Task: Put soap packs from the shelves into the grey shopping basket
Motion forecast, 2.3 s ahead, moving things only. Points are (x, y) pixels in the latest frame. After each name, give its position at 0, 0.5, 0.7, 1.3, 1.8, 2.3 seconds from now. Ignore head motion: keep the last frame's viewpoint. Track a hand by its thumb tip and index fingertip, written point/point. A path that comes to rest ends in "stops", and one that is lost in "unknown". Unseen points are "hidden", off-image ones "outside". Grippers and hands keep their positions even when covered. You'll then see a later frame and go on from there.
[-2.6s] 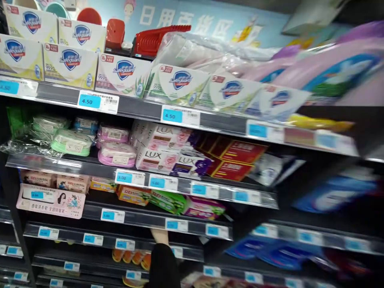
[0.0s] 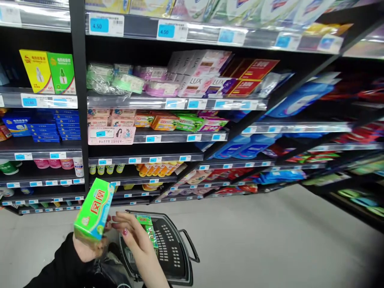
green, yellow and blue soap pack: (95, 210) (100, 225) (106, 213) (99, 223) (105, 218) (104, 219)
left hand: (91, 211)/(105, 217) (98, 224)/(118, 238) (85, 204)/(102, 208) (88, 209)/(99, 214) (90, 209)/(102, 210) (92, 204)/(97, 204)
right hand: (122, 227)/(114, 216) (115, 212)/(111, 205) (116, 207)/(111, 206) (103, 236)/(109, 232) (121, 207)/(118, 204) (117, 208)/(109, 210)

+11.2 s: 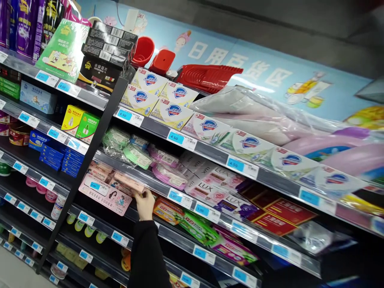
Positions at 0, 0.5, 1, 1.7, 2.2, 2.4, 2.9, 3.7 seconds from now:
pink laundry soap pack: (129, 182) (90, 252) (70, 274) (70, 278) outside outside outside (66, 285)
right hand: (133, 187)/(135, 187) (100, 262)/(103, 242) (97, 274)/(85, 265) (96, 278)/(81, 270) outside/(87, 281) outside outside (94, 279)/(84, 271)

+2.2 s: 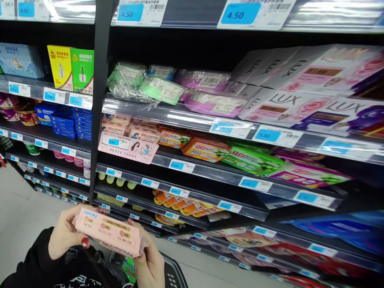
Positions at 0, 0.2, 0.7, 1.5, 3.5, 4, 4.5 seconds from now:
pink laundry soap pack: (109, 232) (104, 247) (111, 265) (108, 225) hidden (91, 229) (85, 226)
pink laundry soap pack: hidden hidden hidden (145, 134) (144, 132) (153, 138) (116, 229)
left hand: (92, 241)/(96, 211) (90, 249)/(90, 232) (92, 264)/(97, 265) (98, 205)/(102, 202) unknown
right hand: (133, 247)/(125, 222) (132, 274)/(128, 231) outside/(135, 238) (131, 220)/(122, 215) (152, 138)/(153, 132) (165, 146)/(163, 140) (133, 219)/(129, 212)

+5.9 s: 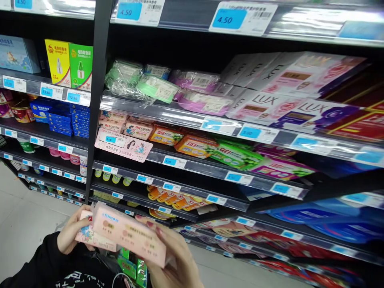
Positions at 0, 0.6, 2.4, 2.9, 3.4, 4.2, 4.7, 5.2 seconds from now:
pink laundry soap pack: (129, 234) (123, 213) hidden hidden (90, 224) (92, 231) (89, 233) hidden
pink laundry soap pack: hidden (113, 118) (110, 118) (111, 117) (134, 168) (120, 212) (112, 210) (97, 223)
right hand: (142, 242)/(154, 225) (137, 203)/(137, 209) (115, 116)/(120, 116) (119, 119)/(122, 118) (147, 175)/(146, 168) (130, 226)/(137, 210) (126, 201)/(122, 202) (111, 210)/(109, 211)

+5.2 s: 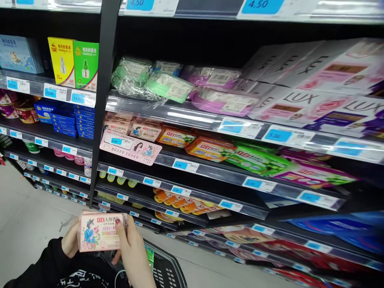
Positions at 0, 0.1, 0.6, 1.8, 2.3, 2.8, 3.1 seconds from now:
pink laundry soap pack: hidden hidden hidden (91, 243) (80, 224) (80, 244) (80, 265)
pink laundry soap pack: hidden hidden hidden (94, 233) (87, 220) (83, 223) (80, 226)
pink laundry soap pack: (102, 232) (102, 233) (103, 237) (107, 218) (102, 215) (99, 226) (157, 248)
left hand: (87, 215)/(97, 216) (88, 216)/(98, 217) (90, 220)/(93, 220) (79, 240)/(93, 217) (86, 223)/(90, 204) unknown
right hand: (116, 218)/(115, 218) (118, 218)/(115, 219) (125, 224)/(120, 221) (114, 232)/(118, 207) (100, 234)/(112, 213) (111, 238)/(107, 216) (181, 250)/(125, 238)

